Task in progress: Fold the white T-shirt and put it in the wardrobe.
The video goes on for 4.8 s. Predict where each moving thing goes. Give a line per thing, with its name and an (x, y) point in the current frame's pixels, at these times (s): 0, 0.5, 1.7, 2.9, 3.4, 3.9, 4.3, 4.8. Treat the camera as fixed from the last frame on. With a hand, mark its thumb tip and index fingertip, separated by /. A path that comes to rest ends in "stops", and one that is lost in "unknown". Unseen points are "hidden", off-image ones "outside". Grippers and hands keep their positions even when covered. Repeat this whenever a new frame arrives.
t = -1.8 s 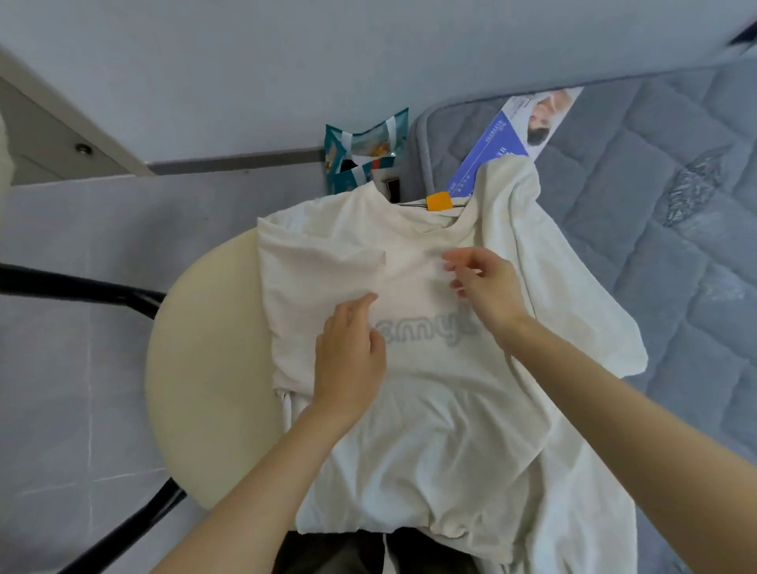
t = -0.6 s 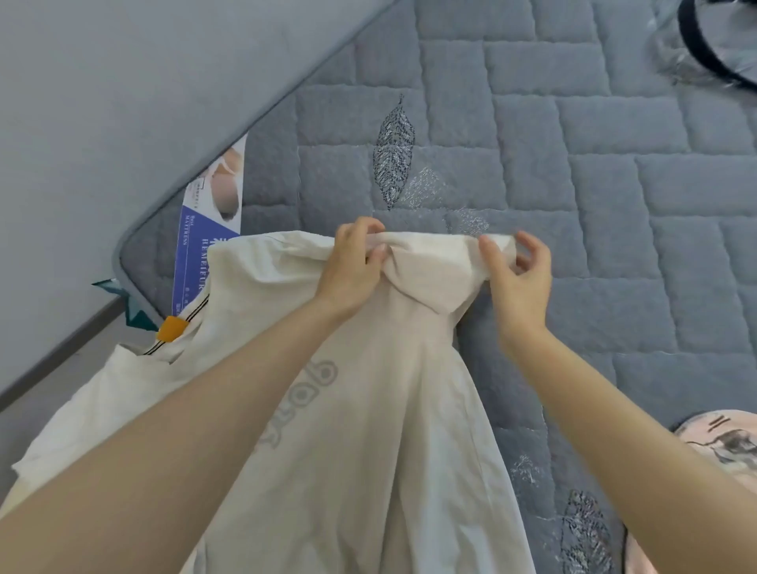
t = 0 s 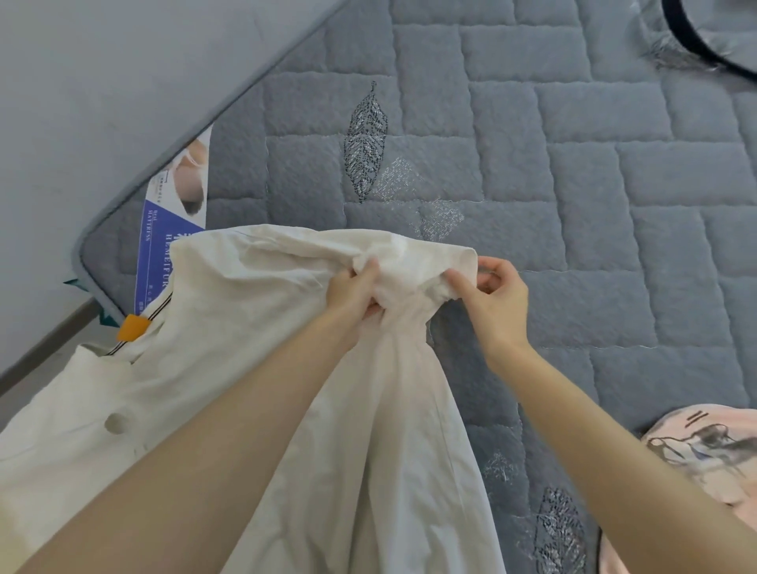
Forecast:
white T-shirt: (325, 408) (253, 469) (215, 479) (166, 433) (168, 478) (227, 513) (252, 487) (228, 490)
left hand: (375, 261)/(378, 264) (180, 323)/(175, 320) (80, 378)/(92, 372) outside (41, 493)/(33, 421) (112, 515)/(123, 496) (60, 451)/(52, 460) (49, 451)/(9, 426)
right hand: (450, 268)/(464, 263) (279, 437)/(271, 425) (158, 447)/(170, 439) (170, 228)/(156, 217) (195, 329)/(189, 320) (239, 437)/(278, 412) (257, 343)/(266, 299) (289, 346)/(261, 304)

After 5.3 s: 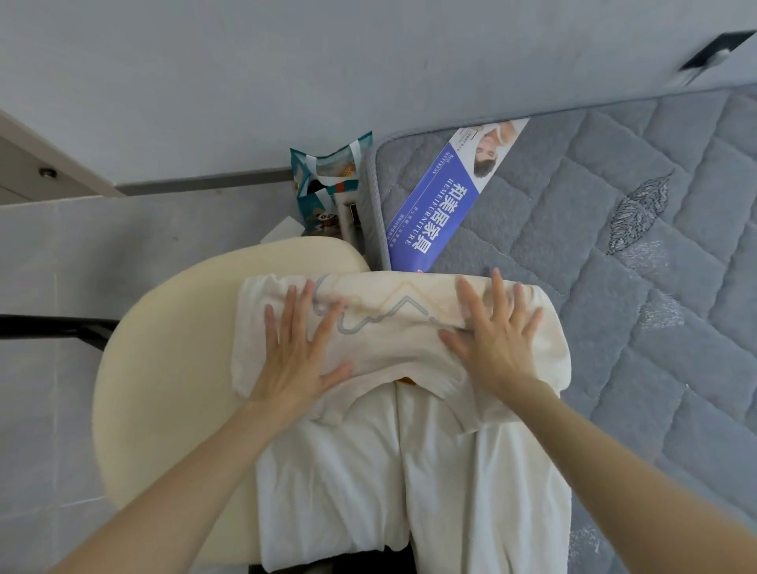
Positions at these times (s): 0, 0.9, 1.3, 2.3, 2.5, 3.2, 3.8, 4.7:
white T-shirt: (405, 391) (407, 414) (407, 398) (371, 378) (378, 407) (382, 424) (376, 418) (371, 404)
left hand: (358, 362)/(340, 292) (323, 321)/(338, 283) (294, 302)/(303, 284) (203, 387)/(239, 335) (213, 473)/(255, 417) (275, 372)/(246, 347) (222, 336)/(234, 337) (378, 344)/(366, 302)
right hand: (438, 329)/(459, 284) (475, 324)/(460, 288) (478, 307)/(481, 291) (492, 355)/(493, 349) (523, 437)/(502, 429) (464, 405)/(473, 359) (319, 340)/(328, 313) (483, 359)/(511, 324)

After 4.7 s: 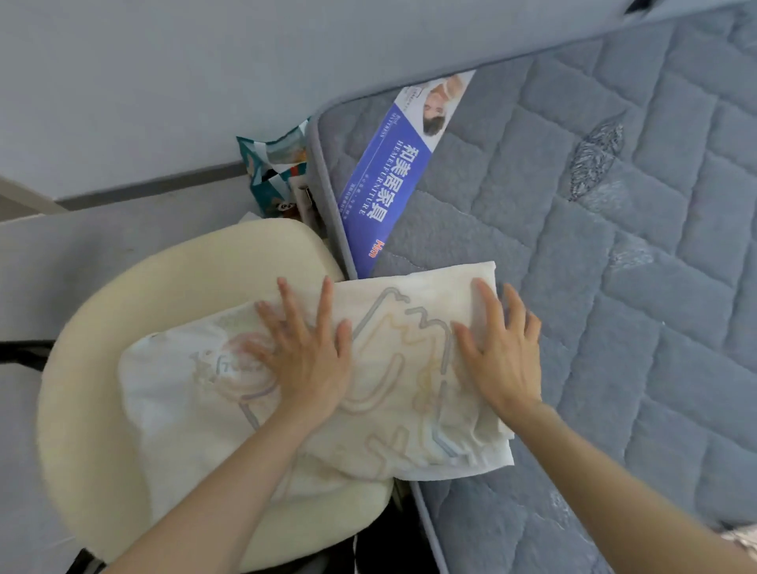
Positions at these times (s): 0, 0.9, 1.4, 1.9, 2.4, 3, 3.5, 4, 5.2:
white T-shirt: (343, 385) (398, 389) (387, 373) outside (161, 422) (189, 440) (192, 381) (191, 386) (210, 435)
left hand: (344, 321)/(325, 278) (426, 296)/(387, 287) (391, 250)/(386, 256) outside (85, 520)/(99, 484) (110, 498)/(116, 500) (119, 394)/(76, 402) (118, 384)/(129, 398) (152, 452)/(129, 454)
right hand: (455, 322)/(481, 283) (516, 372)/(552, 396) (479, 370)/(491, 351) outside (279, 401)/(314, 388) (297, 434)/(307, 386) (221, 349)/(281, 293) (208, 353)/(245, 323) (229, 398)/(255, 362)

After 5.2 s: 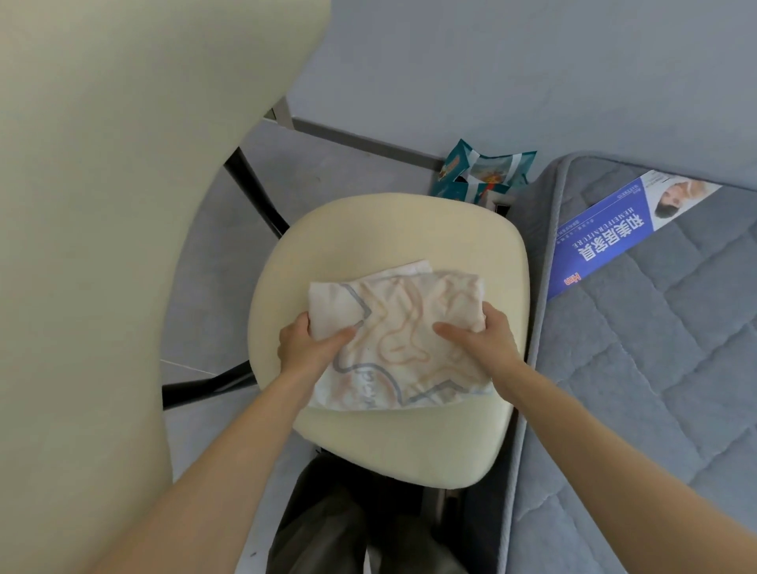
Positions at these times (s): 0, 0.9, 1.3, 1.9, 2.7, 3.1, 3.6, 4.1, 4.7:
white T-shirt: (397, 340) (395, 378) outside hidden hidden hidden hidden hidden hidden
left hand: (358, 327)/(330, 319) (316, 342)/(304, 347) outside unknown
right hand: (433, 321)/(450, 308) (454, 365)/(442, 334) outside/(501, 475) unknown

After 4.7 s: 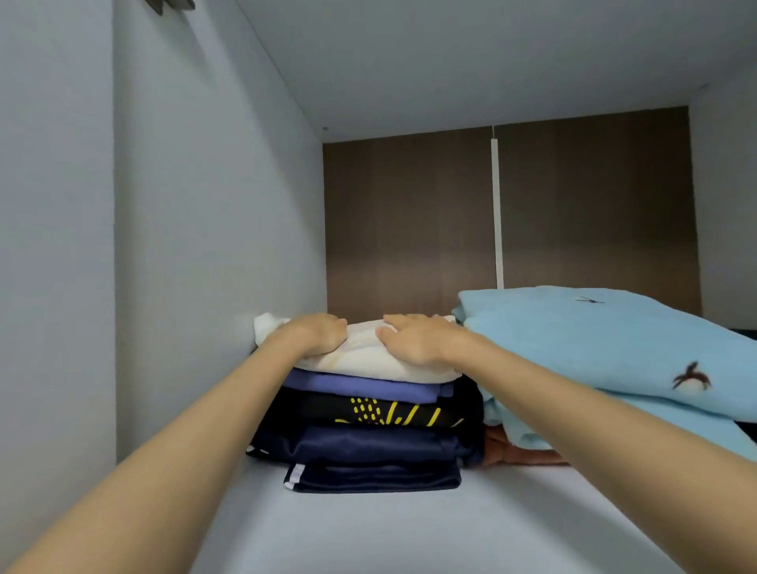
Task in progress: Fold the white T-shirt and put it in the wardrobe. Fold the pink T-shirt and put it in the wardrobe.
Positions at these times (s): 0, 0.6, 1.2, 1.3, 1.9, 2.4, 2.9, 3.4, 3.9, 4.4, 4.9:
white T-shirt: (364, 352) (374, 340) (374, 340) (374, 340) (374, 340) hidden hidden hidden hidden hidden hidden
left hand: (340, 315)/(338, 327) (348, 296)/(345, 270) (526, 447)/(488, 335) (589, 525)/(531, 363) unknown
right hand: (380, 325)/(386, 312) (432, 266)/(409, 251) (671, 466)/(590, 393) outside/(664, 428) unknown

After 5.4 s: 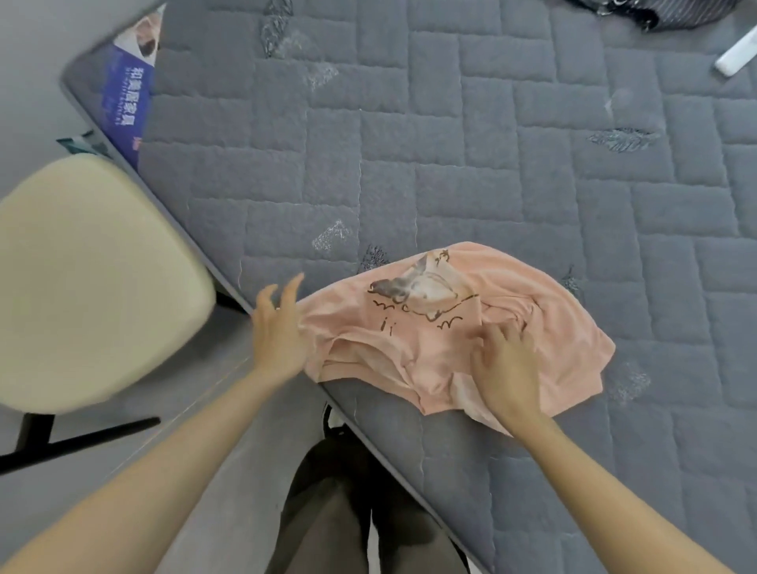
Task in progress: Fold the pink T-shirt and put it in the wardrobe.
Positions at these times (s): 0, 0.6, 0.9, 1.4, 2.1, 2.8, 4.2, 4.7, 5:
pink T-shirt with cartoon print: (461, 325) (448, 330) (454, 316) (323, 320) outside hidden (291, 207) (309, 227) (315, 238)
left hand: (299, 328)/(295, 277) (318, 358)/(304, 365) (279, 330)/(274, 335) outside outside unknown
right hand: (480, 347)/(470, 338) (440, 391)/(429, 374) (449, 354)/(446, 351) (397, 174)/(379, 203) outside/(113, 15) unknown

